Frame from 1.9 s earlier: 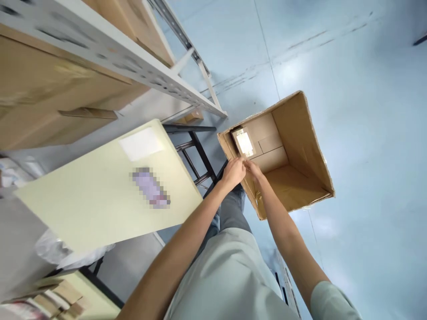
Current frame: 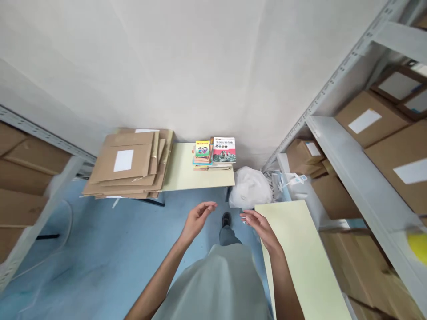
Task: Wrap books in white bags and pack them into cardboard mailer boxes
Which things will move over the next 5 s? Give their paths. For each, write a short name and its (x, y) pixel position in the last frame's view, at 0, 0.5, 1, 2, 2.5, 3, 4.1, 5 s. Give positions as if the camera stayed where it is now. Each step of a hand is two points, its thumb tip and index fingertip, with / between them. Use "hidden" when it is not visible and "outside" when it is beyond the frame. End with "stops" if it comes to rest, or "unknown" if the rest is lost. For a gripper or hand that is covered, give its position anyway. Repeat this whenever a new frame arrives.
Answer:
small yellow and green children's book: (202, 149) (202, 149) (202, 149) (198, 159) (211, 161) (260, 185) (339, 263) (327, 241)
left hand: (214, 206)/(216, 205) (204, 165)/(205, 169) (190, 153)/(192, 155) (192, 161)/(193, 163) (202, 156)/(206, 164) (252, 183)/(250, 188) (328, 274)/(331, 267) (325, 241)/(314, 236)
right hand: (246, 216)/(242, 212) (232, 165)/(230, 169) (206, 151)/(208, 154) (198, 160)/(204, 160) (212, 165)/(217, 168) (263, 193)/(262, 195) (348, 275)/(338, 265) (342, 261)/(332, 253)

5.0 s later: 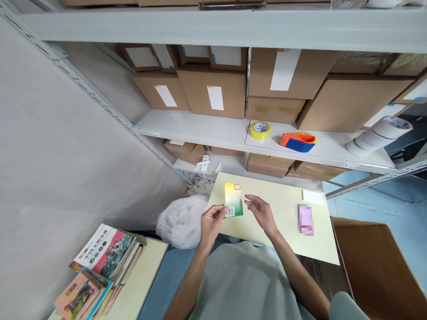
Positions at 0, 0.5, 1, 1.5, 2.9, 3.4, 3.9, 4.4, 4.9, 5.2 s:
small yellow and green children's book: (234, 199) (238, 205) (236, 206) (237, 204) (237, 207) (234, 210) (229, 193) (226, 188) stops
left hand: (229, 207)/(227, 208) (238, 216)/(239, 218) (226, 211)/(225, 205) (223, 208)/(225, 207) (230, 202)/(226, 208) (226, 212)/(224, 207) (211, 202)/(215, 191) (187, 227)/(185, 223) (185, 216)/(187, 218) unknown
right hand: (246, 202)/(245, 198) (240, 209)/(240, 215) (244, 209)/(239, 209) (245, 205)/(245, 203) (248, 201)/(250, 213) (241, 210)/(239, 208) (231, 196)/(233, 193) (212, 205)/(215, 205) (200, 207)/(203, 208) (188, 203)/(194, 201)

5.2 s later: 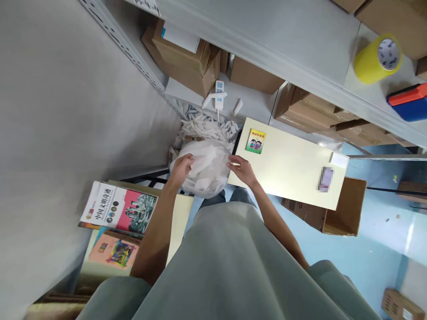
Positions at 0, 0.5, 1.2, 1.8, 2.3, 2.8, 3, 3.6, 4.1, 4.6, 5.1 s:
long translucent white wrapping bag: hidden (216, 166) (209, 171) (205, 163) (208, 160) (254, 151) (283, 150) (311, 178) (309, 176) (297, 170) (299, 168)
right hand: (225, 163)/(226, 158) (229, 167)/(230, 171) (216, 171)/(214, 157) (216, 164)/(210, 155) (226, 152)/(223, 151) (294, 161)/(282, 147) (342, 168)/(325, 156) (358, 183)/(347, 184) (352, 178)/(343, 180) (333, 179)/(330, 180) (314, 170)/(313, 164)

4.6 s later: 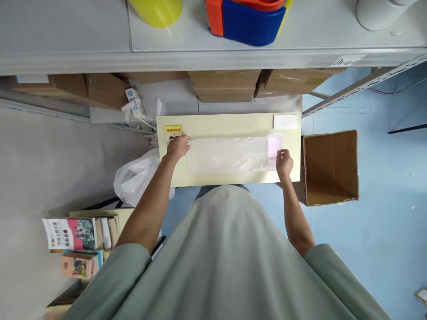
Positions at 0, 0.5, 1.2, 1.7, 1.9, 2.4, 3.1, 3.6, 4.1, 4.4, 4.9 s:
small yellow and green children's book: (173, 134) (173, 134) (173, 134) (173, 134) (173, 134) (172, 138) (174, 139) (208, 153) (209, 154) (211, 154) (217, 154)
long translucent white wrapping bag: (232, 155) (232, 152) (231, 153) (231, 153) (231, 153) (231, 153) (231, 153) (231, 153) (234, 152) (235, 151) (241, 153)
left hand: (194, 146)/(192, 141) (216, 151)/(212, 141) (216, 154)/(207, 143) (213, 153)/(205, 141) (214, 154)/(204, 141) (174, 144)/(166, 138) (165, 142)/(168, 145) (202, 158)/(203, 158) (195, 159)/(188, 156) (192, 158)/(189, 158) (218, 159)/(218, 157)
right hand: (279, 151)/(278, 152) (245, 150)/(248, 141) (236, 158)/(242, 146) (212, 156)/(215, 144) (212, 155)/(214, 143) (196, 154)/(193, 142) (180, 148)/(184, 141) (215, 159)/(216, 160) (217, 161)/(217, 162) (220, 160)/(220, 162) (225, 161)/(225, 164)

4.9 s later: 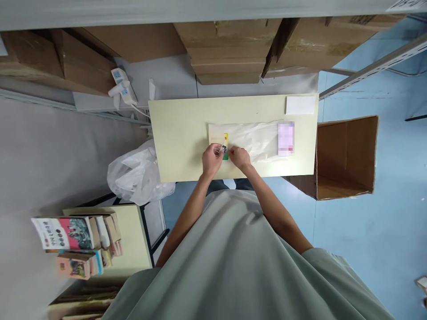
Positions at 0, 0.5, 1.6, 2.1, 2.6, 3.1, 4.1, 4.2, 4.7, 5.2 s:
small yellow and green children's book: (221, 144) (219, 144) (204, 146) (216, 144) (214, 144) (226, 140) (223, 152) (223, 152) (226, 146) (239, 145)
long translucent white wrapping bag: (248, 142) (248, 141) (231, 143) (234, 143) (231, 145) (240, 144) (227, 150) (226, 150) (232, 146) (239, 145)
left hand: (222, 150)/(221, 147) (220, 153)/(217, 143) (205, 150)/(201, 144) (226, 150)/(219, 139) (220, 154)/(207, 142) (231, 149)/(228, 142) (215, 156)/(213, 151) (215, 156)/(213, 151) (227, 152)/(221, 146) (247, 150)/(246, 143)
right hand: (230, 153)/(229, 156) (229, 152)/(226, 144) (212, 153)/(209, 143) (232, 146)/(228, 140) (227, 152)/(225, 142) (238, 148)/(235, 137) (236, 155)/(231, 148) (236, 155)/(231, 148) (239, 154)/(234, 146) (257, 153)/(254, 151)

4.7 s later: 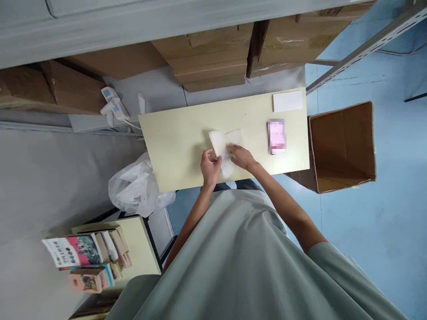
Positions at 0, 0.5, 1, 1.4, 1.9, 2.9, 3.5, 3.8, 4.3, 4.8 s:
small yellow and green children's book: (219, 150) (232, 147) (232, 150) (194, 148) (163, 149) (166, 151) (166, 151) (166, 151) (166, 151) hidden
long translucent white wrapping bag: (225, 149) (232, 147) (232, 150) (194, 148) (163, 149) (166, 151) (166, 151) (166, 151) (166, 151) hidden
left hand: (219, 156)/(213, 151) (240, 152)/(239, 144) (224, 160)/(224, 159) (188, 161)/(188, 158) (161, 170)/(160, 164) (141, 271)/(147, 262) outside outside outside outside
right hand: (233, 156)/(227, 149) (250, 153)/(247, 151) (240, 153)/(239, 157) (203, 151)/(204, 155) (176, 154)/(176, 159) (159, 242)/(164, 234) outside/(150, 303) outside/(145, 314) outside (146, 315)/(151, 271)

